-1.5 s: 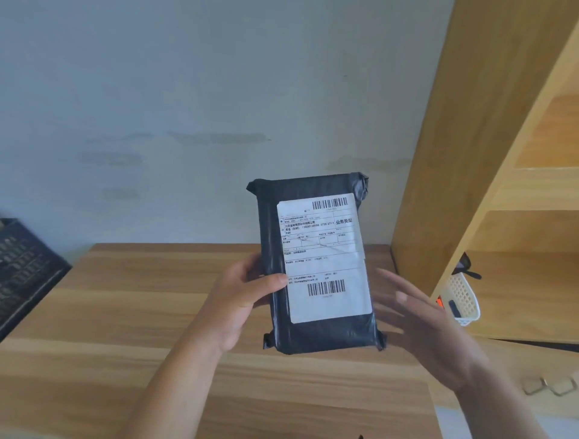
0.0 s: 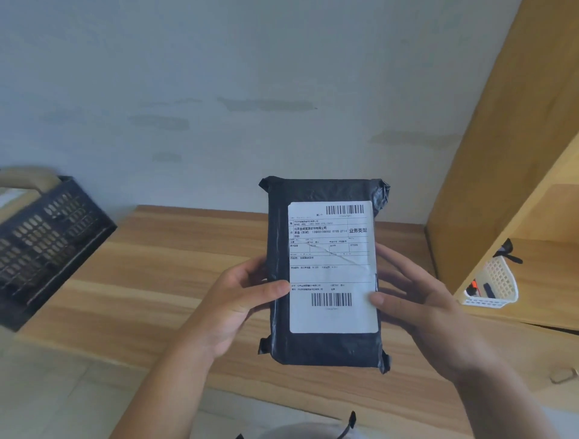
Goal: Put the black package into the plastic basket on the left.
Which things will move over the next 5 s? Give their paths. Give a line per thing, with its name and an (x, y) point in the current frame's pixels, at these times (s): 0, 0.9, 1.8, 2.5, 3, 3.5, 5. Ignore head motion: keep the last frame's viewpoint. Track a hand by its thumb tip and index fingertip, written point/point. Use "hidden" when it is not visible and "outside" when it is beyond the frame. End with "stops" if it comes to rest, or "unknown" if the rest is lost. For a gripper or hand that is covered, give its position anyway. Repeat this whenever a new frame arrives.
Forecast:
black plastic package with white label: (325, 272) outside outside outside outside outside outside
left hand: (290, 290)/(294, 260) outside outside outside outside outside outside
right hand: (373, 299)/(369, 244) outside outside outside outside outside outside

